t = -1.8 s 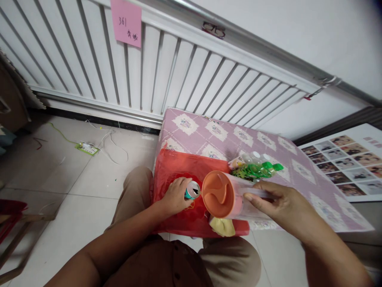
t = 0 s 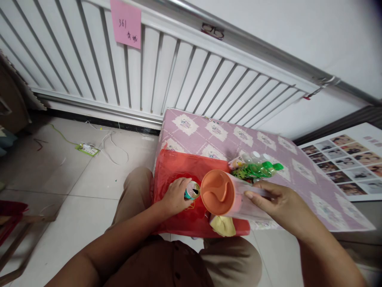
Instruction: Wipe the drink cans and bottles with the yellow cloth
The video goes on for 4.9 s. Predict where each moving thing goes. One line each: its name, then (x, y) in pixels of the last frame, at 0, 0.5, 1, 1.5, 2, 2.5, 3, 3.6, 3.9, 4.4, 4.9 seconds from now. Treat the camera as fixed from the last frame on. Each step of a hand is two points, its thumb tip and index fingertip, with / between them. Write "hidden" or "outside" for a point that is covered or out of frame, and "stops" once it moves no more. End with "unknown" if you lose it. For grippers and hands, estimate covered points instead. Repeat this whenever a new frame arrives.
clear pitcher with orange lid: (231, 196) (238, 189) (238, 180) (238, 173) (225, 158) (219, 160) stops
yellow cloth: (223, 226) (223, 226) (223, 226) (223, 226) (223, 226) (223, 226) (223, 226) (227, 213) (218, 205) (218, 206) (215, 201)
right hand: (243, 192)/(249, 198) (274, 181)/(269, 190) unknown

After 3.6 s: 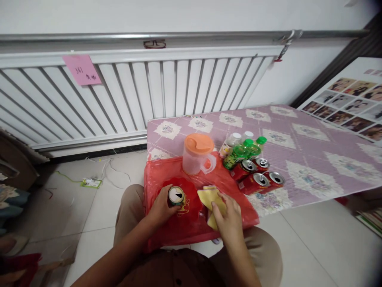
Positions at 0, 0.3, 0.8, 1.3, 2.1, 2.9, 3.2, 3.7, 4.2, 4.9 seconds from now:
yellow cloth: (213, 206) (210, 200) (209, 202) (198, 198) (188, 203) (188, 205) (187, 206) (188, 207) (187, 207) (211, 231)
right hand: (213, 203)/(216, 194) (208, 210)/(210, 198) (214, 210)/(211, 199) (201, 208)/(195, 193) (187, 217)/(182, 203) (189, 217)/(182, 203) (187, 220)/(180, 205) (189, 220)/(182, 205) (189, 221)/(181, 206) (221, 207)/(217, 193)

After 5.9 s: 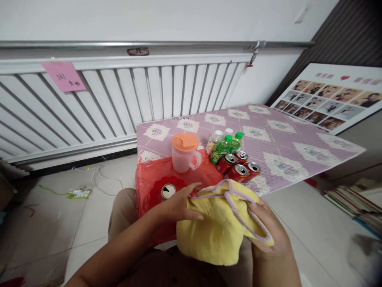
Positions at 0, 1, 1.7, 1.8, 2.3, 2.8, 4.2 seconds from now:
yellow cloth: (218, 223) (226, 206) (234, 187) (225, 199) (216, 211) (214, 205) (212, 216)
left hand: (203, 220)/(201, 189) (227, 192)/(223, 192) (208, 182)/(211, 179) (202, 192)/(204, 190) (198, 203)/(200, 196) (200, 203)/(203, 194) (213, 214)/(203, 193)
right hand: (243, 198)/(235, 190) (239, 218)/(247, 200) (248, 194)/(245, 185) (239, 205)/(236, 197) (229, 216)/(229, 208) (209, 216)/(205, 205) (218, 216)/(212, 208)

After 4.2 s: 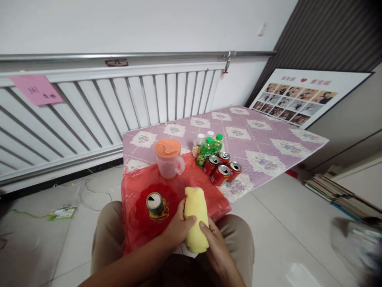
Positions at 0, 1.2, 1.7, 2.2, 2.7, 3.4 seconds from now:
green drink can: (155, 204) (155, 203) (155, 203) (155, 202) (155, 201) (184, 191)
yellow cloth: (196, 219) (191, 200) (192, 202) (193, 202) (197, 204) (197, 204)
left hand: (196, 217)/(188, 197) (155, 208)/(153, 190) (155, 207)/(151, 188) (155, 205)/(149, 186) (155, 204)/(149, 186) (183, 198)/(179, 174)
right hand: (200, 219)/(197, 211) (194, 211)/(196, 199) (197, 212)/(197, 201) (197, 213)/(198, 201) (162, 235)/(161, 229) (188, 230)/(183, 226)

